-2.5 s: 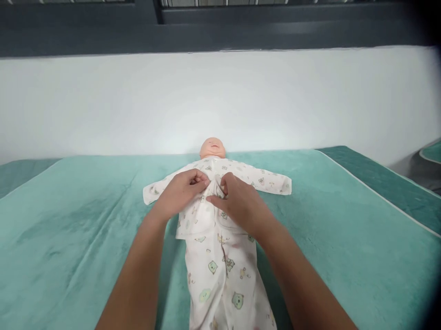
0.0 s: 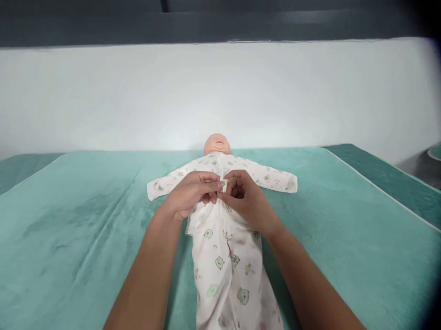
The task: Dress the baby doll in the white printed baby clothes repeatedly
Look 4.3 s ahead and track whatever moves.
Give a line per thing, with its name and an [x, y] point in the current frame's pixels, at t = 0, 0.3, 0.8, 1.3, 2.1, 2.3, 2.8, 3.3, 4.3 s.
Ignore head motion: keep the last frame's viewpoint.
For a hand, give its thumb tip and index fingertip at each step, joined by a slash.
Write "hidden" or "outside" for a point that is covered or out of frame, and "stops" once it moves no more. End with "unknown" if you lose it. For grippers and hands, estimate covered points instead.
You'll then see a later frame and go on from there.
white printed baby shirt: [223, 189] [222, 188] [223, 188] [221, 189] [224, 192] [225, 193] [225, 201] [220, 190] [220, 189]
left hand: [226, 183]/[221, 187] [224, 185]/[221, 186] [222, 184]/[218, 186] [216, 175]/[215, 180] [212, 231]/[217, 219] [213, 225]/[214, 222] [189, 236]/[194, 231] [156, 198]/[147, 182] unknown
right hand: [223, 194]/[226, 180] [224, 198]/[223, 184] [230, 201]/[224, 182] [229, 196]/[224, 184] [241, 232]/[239, 222] [241, 215]/[240, 219] [250, 241]/[248, 244] [284, 179]/[288, 176] [303, 189]/[300, 186]

